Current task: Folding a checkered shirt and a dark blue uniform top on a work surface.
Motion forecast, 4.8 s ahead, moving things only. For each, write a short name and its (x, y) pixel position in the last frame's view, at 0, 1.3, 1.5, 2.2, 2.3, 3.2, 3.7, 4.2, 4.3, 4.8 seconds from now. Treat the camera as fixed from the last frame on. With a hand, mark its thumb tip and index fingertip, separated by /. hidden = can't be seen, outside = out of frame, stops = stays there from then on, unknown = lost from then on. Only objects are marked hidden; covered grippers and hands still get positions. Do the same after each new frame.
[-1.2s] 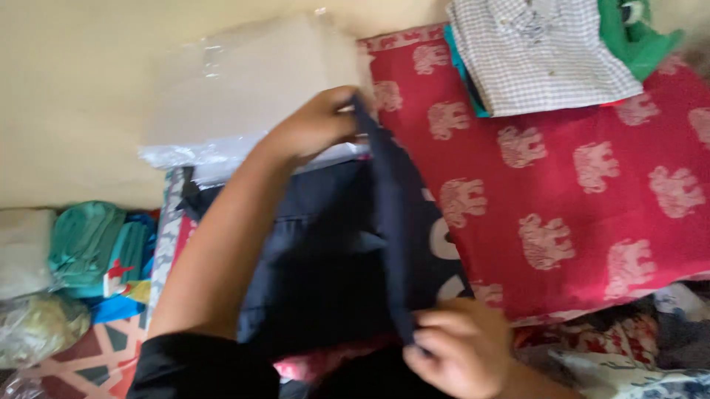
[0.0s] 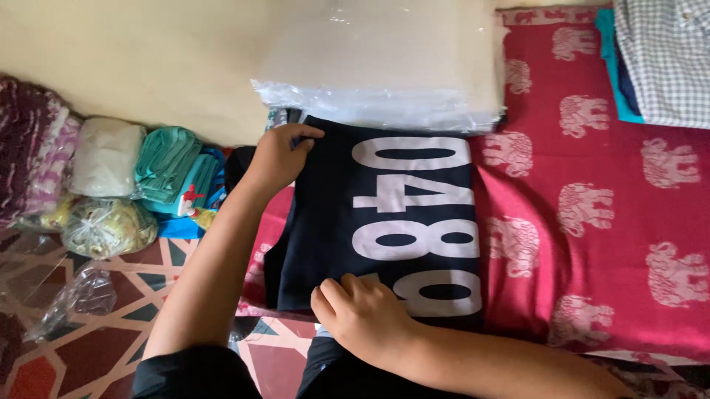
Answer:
dark blue uniform top: (377, 219) (368, 223) (368, 223) (388, 236) (389, 236) (376, 239) (519, 89) outside outside (507, 242)
left hand: (307, 147)/(318, 137) (296, 205)/(277, 175) (303, 205)/(279, 173) (449, 152)/(449, 145) (449, 151)/(447, 144) (377, 125)/(385, 117) outside outside (534, 237)/(532, 231) (491, 286)/(492, 279)
right hand: (333, 300)/(322, 291) (391, 317)/(393, 253) (454, 291)/(435, 265) (471, 334)/(467, 319) (479, 338)/(472, 318) (461, 300)/(471, 297) outside unknown

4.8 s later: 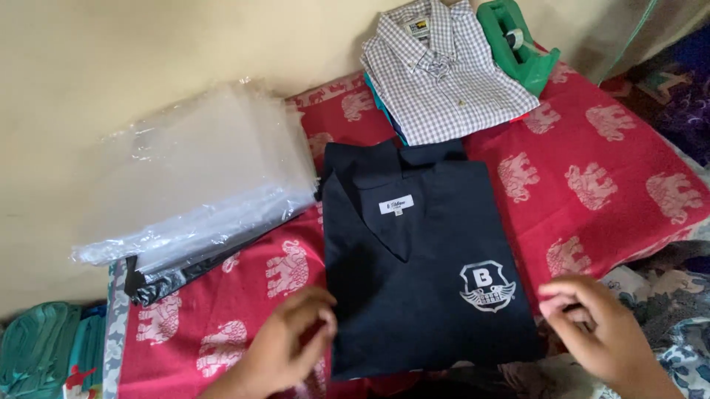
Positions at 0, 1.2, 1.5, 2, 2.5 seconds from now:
dark blue uniform top: (424, 260) (424, 260) (424, 260) (351, 272) (349, 268)
left hand: (330, 335)/(331, 328) (221, 312)/(208, 284) (272, 255)/(268, 228) (308, 215)/(290, 203) (308, 221)/(304, 189)
right hand: (544, 317)/(540, 298) (440, 344)/(430, 328) (456, 270)/(457, 243) (432, 263)/(448, 245) (412, 319)/(403, 302)

